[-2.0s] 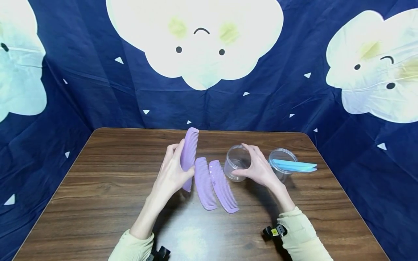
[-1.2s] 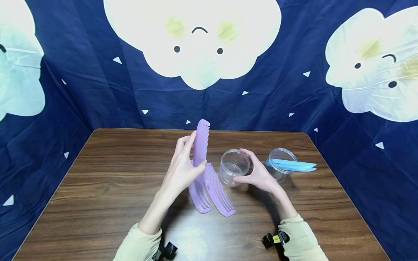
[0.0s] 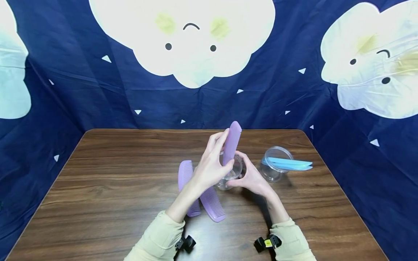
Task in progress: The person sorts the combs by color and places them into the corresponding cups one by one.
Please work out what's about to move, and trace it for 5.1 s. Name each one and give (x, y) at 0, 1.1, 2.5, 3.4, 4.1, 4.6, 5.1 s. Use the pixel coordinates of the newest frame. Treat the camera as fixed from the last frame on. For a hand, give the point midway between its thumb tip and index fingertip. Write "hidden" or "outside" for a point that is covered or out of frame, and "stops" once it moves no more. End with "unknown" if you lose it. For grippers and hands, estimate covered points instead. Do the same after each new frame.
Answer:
purple comb: (229, 149) (233, 160) stops
purple comb: (186, 187) (186, 187) (190, 190) (187, 188) (185, 187) (184, 185) (182, 177)
left hand: (225, 145) (219, 154) (185, 169) (186, 179) (186, 179) (180, 173) (175, 166)

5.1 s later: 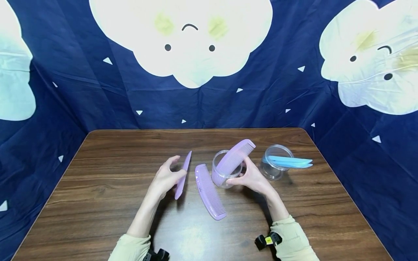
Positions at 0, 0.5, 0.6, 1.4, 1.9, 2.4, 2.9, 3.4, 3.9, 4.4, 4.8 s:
purple comb: (183, 175) (191, 164) (194, 161) (202, 143) (216, 138) (226, 146) (232, 157) stops
left hand: (175, 165) (183, 154) (184, 151) (193, 139) (207, 131) (219, 139) (219, 142) (207, 151) (204, 165) (205, 180) (206, 193)

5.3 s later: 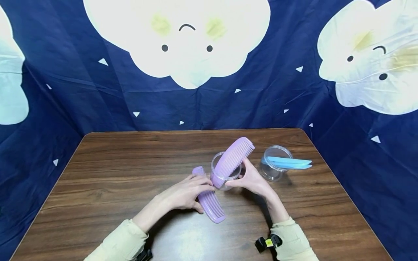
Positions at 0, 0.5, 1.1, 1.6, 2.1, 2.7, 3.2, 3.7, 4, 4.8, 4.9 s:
purple comb: (207, 195) (204, 195) (200, 196) (197, 198) (198, 201) (199, 200) (204, 192) (210, 177) (214, 169) (229, 151) (229, 150)
left hand: (203, 202) (202, 202) (200, 203) (200, 204) (200, 206) (201, 205) (206, 196) (212, 180) (217, 171) (228, 148) (229, 147)

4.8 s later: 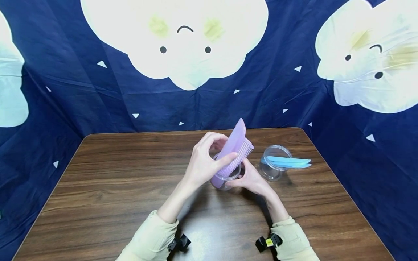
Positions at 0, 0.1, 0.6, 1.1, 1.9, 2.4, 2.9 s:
purple comb: (234, 162) (234, 162) (234, 162) (234, 162) (234, 162) (224, 157) (221, 159)
purple comb: (233, 158) (233, 158) (233, 158) (233, 158) (233, 158) (224, 156) (221, 156)
purple comb: (228, 151) (228, 150) (228, 154) (226, 154) (232, 159) (228, 156) (225, 154)
clear plastic cup: (225, 171) (225, 171) (226, 171) (226, 170) (225, 171) (221, 167) (219, 165)
left hand: (227, 148) (228, 148) (228, 149) (226, 150) (215, 147) (205, 147) (194, 153)

